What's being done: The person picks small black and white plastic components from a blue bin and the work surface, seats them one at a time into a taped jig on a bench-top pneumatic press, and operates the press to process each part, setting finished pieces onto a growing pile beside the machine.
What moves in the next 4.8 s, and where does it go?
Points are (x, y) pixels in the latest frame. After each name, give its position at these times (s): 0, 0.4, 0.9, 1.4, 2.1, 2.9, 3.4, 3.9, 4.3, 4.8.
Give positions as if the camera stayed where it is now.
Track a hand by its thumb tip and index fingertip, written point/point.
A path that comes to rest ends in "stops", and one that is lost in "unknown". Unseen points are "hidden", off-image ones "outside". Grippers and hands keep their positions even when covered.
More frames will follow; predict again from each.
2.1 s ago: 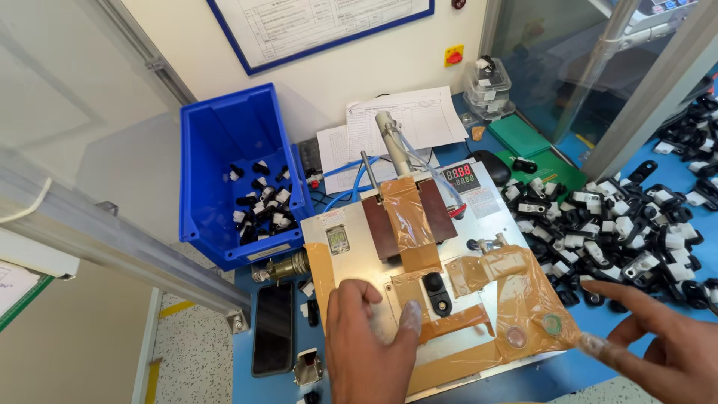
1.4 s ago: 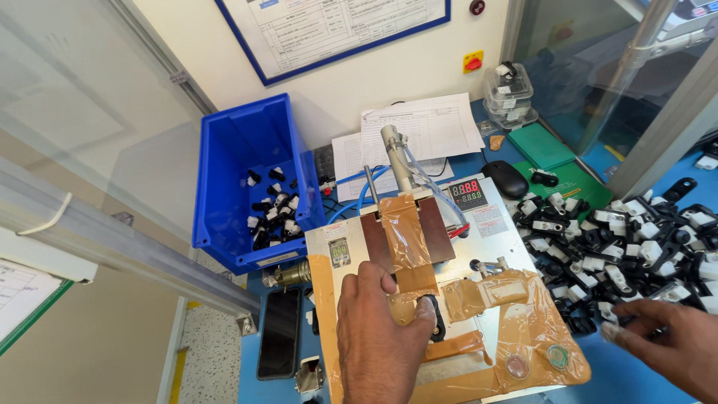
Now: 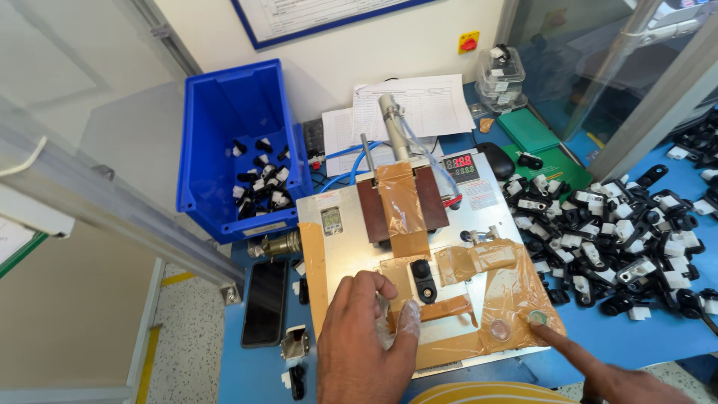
black and white plastic clip: (423, 281) (423, 281) (431, 297) (374, 267) hidden hidden hidden hidden hidden hidden
black and white plastic clip: hidden hidden outside (458, 301) (432, 295) stops
left hand: (413, 311)/(389, 290) (428, 317)/(406, 289) (436, 297)/(422, 275) (377, 269)/(359, 248) (208, 146)/(188, 135) (362, 301)/(339, 267) (413, 322)/(391, 274) (424, 320)/(398, 278) (432, 291)/(390, 276) (430, 284)/(385, 275)
right hand: (560, 400)/(545, 324) outside/(574, 345) outside/(592, 389) (482, 300)/(494, 287) (505, 329)/(529, 301) outside/(579, 344) outside/(571, 346) outside/(566, 347) (597, 354)/(614, 315) (624, 305)/(624, 323)

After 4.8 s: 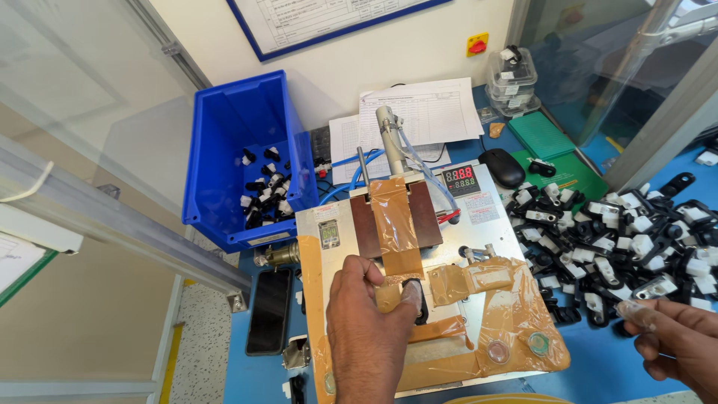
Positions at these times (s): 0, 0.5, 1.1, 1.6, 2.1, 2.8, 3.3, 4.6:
black and white plastic clip: (567, 316) (567, 316) (567, 316) (559, 313) outside (555, 402) (547, 394) (416, 302)
left hand: (419, 289)/(377, 280) (413, 292)/(367, 280) (414, 289)/(368, 281) (413, 299)/(379, 283) (407, 312)/(390, 296) (421, 302)/(408, 276) (427, 298)/(418, 281) (298, 254)/(294, 244)
right hand: (631, 313)/(632, 331) (709, 247)/outside (600, 307)/(596, 285) (569, 325)/(565, 305) (606, 394)/(563, 336) (587, 402)/(573, 380) (557, 382)/(561, 360) outside/(588, 351)

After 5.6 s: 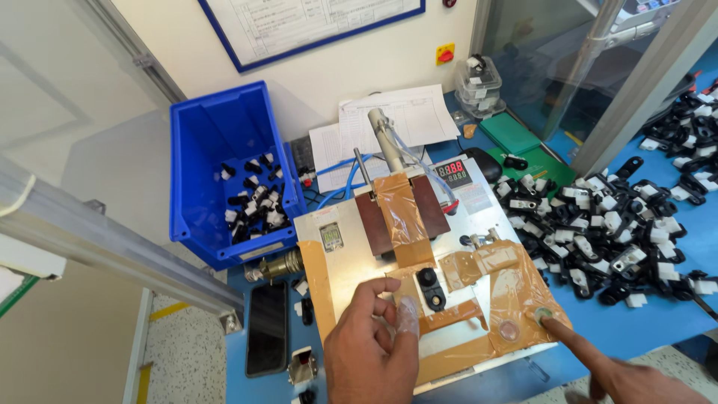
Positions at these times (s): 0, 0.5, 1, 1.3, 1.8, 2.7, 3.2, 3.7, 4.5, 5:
black and white plastic clip: (431, 288) (431, 288) (431, 288) (431, 288) (431, 288) (431, 288) (431, 288) (431, 288) (437, 284) (320, 341)
black and white plastic clip: hidden hidden hidden hidden hidden (582, 369) (574, 371) (566, 373) (517, 328) (429, 288)
left hand: (411, 311)/(394, 282) (427, 304)/(392, 291) (424, 278)/(381, 279) (422, 279)/(376, 272) (421, 284)/(385, 267) (419, 311)/(389, 293) (405, 313)/(378, 293) (425, 304)/(402, 279) (438, 282)/(426, 270) (320, 334)/(300, 321)
right hand: (581, 389)/(560, 326) (575, 382)/(557, 311) (595, 326)/(608, 298) (557, 301)/(557, 275) (544, 274)/(536, 251) (571, 361)/(542, 318) (573, 391)/(551, 317) (571, 369)/(562, 335) (536, 328)/(541, 310) (428, 282)/(436, 268)

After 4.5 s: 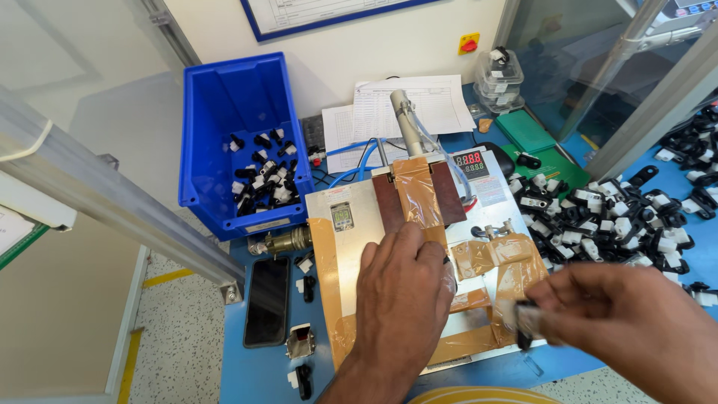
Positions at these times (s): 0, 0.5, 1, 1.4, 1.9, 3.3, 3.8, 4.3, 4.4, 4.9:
black and white plastic clip: (449, 273) (325, 319) hidden hidden hidden hidden hidden hidden hidden hidden
black and white plastic clip: (521, 323) (440, 276) stops
left hand: (451, 270)/(439, 257) (326, 312)/(306, 297) (237, 162)/(218, 149) (372, 285)/(358, 262) (397, 277)/(387, 245) (435, 268)/(398, 259) (436, 267)/(405, 256) (434, 270)/(405, 256) (434, 270)/(404, 254) (417, 302)/(399, 285)
right hand: (538, 325)/(544, 308) (437, 270)/(446, 257) (532, 367)/(553, 303) (552, 398)/(565, 322) (562, 389)/(556, 327) (625, 332)/(641, 319) unknown

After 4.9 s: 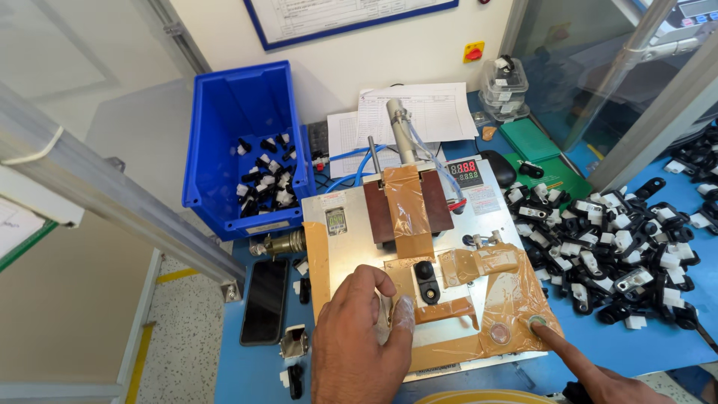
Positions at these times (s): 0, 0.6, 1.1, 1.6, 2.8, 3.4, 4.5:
black and white plastic clip: (577, 393) (554, 387) (531, 380) (506, 329) (425, 281) stops
left hand: (405, 309)/(387, 291) (428, 303)/(417, 276) (432, 289)/(421, 266) (428, 268)/(419, 258) (305, 242)/(286, 221) (401, 289)/(382, 246) (437, 288)/(413, 249)
right hand: (556, 386)/(537, 325) outside/(543, 345) (552, 375)/(550, 366) (522, 331)/(534, 314) (554, 403)/(558, 334) outside/(563, 340) (581, 390)/(543, 334)

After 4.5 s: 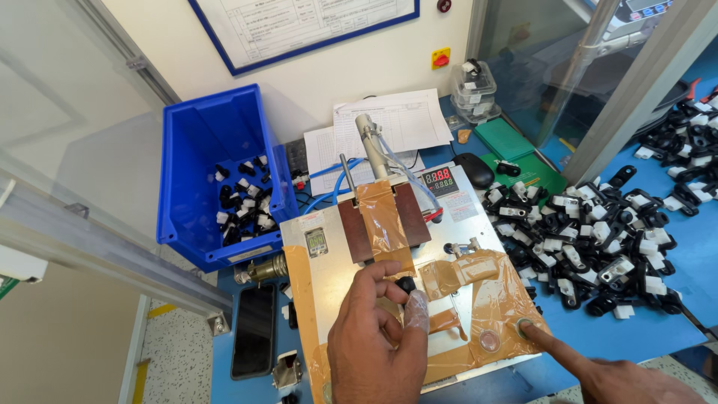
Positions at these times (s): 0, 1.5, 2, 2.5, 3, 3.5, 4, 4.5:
left hand: (421, 301)/(394, 263) (350, 394)/(308, 394) (355, 392)/(314, 397) (325, 363)/(292, 365) (318, 370)/(287, 367) (316, 329)/(287, 325) (343, 349)/(310, 342) (341, 357)/(310, 344)
right hand: (581, 383)/(539, 330) (427, 306)/(466, 304) (443, 304)/(472, 299) (426, 304)/(465, 304) (523, 363)/(553, 320) outside/(563, 336) outside/(548, 336) (556, 396)/(532, 328)

